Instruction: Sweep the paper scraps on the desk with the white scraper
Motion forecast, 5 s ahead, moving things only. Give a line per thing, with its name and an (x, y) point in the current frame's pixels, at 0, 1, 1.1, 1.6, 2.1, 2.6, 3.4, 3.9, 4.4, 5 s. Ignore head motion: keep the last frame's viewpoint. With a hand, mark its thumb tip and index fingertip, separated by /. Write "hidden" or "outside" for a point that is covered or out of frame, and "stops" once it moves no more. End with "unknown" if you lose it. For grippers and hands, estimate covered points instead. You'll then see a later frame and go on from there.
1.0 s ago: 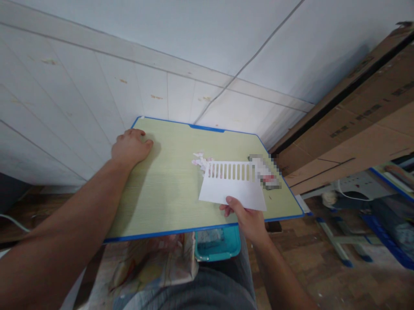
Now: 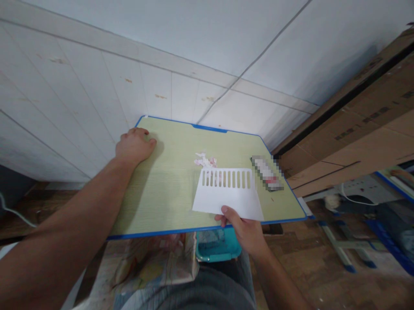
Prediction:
white slotted plastic scraper: (228, 192) (220, 195) (217, 197) (233, 192) (252, 168) (244, 169) (250, 177) (254, 176) (249, 179) (246, 185)
right hand: (220, 205)/(221, 221) (213, 210)/(215, 233) (212, 211)/(213, 234) (229, 201)/(228, 219) (245, 176)/(244, 183) (237, 175)/(235, 188) (243, 184)/(238, 195) (246, 179)/(240, 188) (242, 187)/(239, 200) (237, 194)/(234, 210)

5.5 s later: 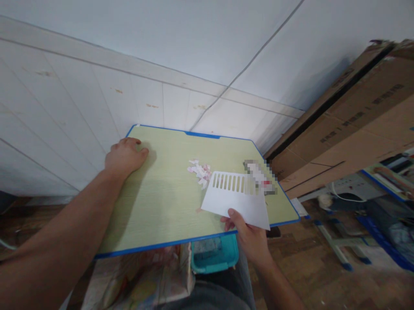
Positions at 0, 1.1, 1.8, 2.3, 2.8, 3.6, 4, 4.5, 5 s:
white slotted plastic scraper: (236, 197) (221, 208) (216, 210) (215, 211) (254, 181) (252, 183) (252, 183) (250, 188) (252, 201)
right hand: (228, 207)/(226, 227) (215, 222)/(215, 243) (211, 223)/(208, 244) (210, 224)/(209, 244) (246, 185)/(243, 195) (245, 190)/(243, 198) (245, 190)/(244, 199) (243, 197)/(242, 208) (245, 209)/(241, 223)

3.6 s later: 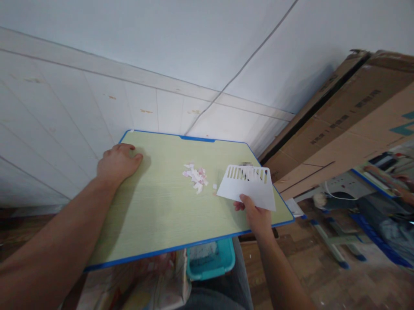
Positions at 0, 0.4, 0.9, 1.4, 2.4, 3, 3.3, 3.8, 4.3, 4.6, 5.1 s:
white slotted plastic scraper: (247, 186) (247, 186) (245, 192) (247, 204) (238, 212) (228, 215) (225, 216) (220, 218) (212, 216) (218, 211) (243, 180)
right hand: (240, 193)/(239, 201) (240, 194)/(239, 202) (238, 200)/(238, 211) (240, 212)/(237, 227) (231, 223)/(230, 247) (221, 228)/(221, 253) (218, 230)/(220, 255) (213, 230)/(210, 252) (205, 231)/(205, 255) (214, 225)/(215, 251) (236, 185)/(236, 192)

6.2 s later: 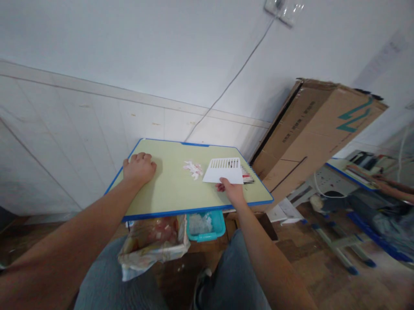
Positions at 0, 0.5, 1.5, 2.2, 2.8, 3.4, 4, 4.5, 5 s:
white slotted plastic scraper: (224, 171) (221, 169) (222, 172) (222, 176) (223, 177) (224, 180) (225, 192) (221, 191) (222, 193)
left hand: (152, 163)/(152, 158) (151, 161)/(149, 162) (155, 154)/(154, 152) stops
right hand: (217, 176)/(221, 181) (214, 175)/(216, 183) (218, 179)/(218, 190) (217, 183)/(218, 194) (218, 184)/(219, 196) (222, 188)/(222, 200) (218, 200)/(216, 213) (212, 198)/(212, 213) (214, 201)/(213, 216)

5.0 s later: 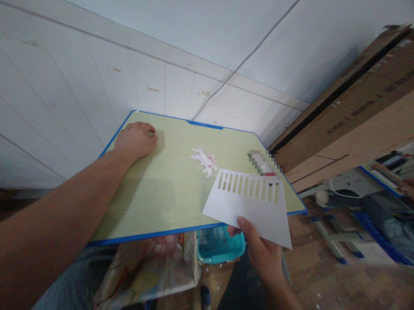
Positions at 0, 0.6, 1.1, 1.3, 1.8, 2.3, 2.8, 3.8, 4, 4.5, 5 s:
white slotted plastic scraper: (248, 203) (246, 206) (245, 206) (239, 209) (238, 211) (250, 175) (249, 172) (249, 174) (248, 174) stops
left hand: (153, 135)/(153, 133) (154, 135)/(153, 133) (153, 135)/(153, 133) (154, 135)/(153, 133) (154, 135)/(153, 134) (153, 133)/(150, 132) (153, 131)/(145, 126) (151, 133)/(146, 134) stops
right hand: (239, 215)/(234, 234) (235, 216)/(229, 238) (239, 217)/(230, 239) (234, 222)/(224, 245) (234, 223)/(226, 246) (244, 182)/(244, 185) (244, 181)/(241, 183) (242, 176)/(233, 193) (242, 176)/(233, 193) (238, 180)/(231, 194) (239, 180)/(232, 195)

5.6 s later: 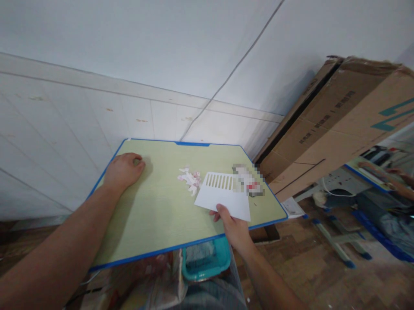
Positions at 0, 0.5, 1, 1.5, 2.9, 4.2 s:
white slotted plastic scraper: (224, 195) (223, 195) (218, 196) (213, 202) (212, 212) (212, 216)
left hand: (142, 161)/(141, 160) (143, 161)/(141, 159) (144, 160)/(142, 159) (144, 161)/(143, 158) (154, 170)/(151, 163) (148, 195)/(146, 182)
right hand: (218, 203)/(213, 216) (215, 204)/(214, 221) (211, 206)/(210, 225) (207, 213)/(205, 233) (205, 224)/(206, 242) (203, 230)/(202, 249)

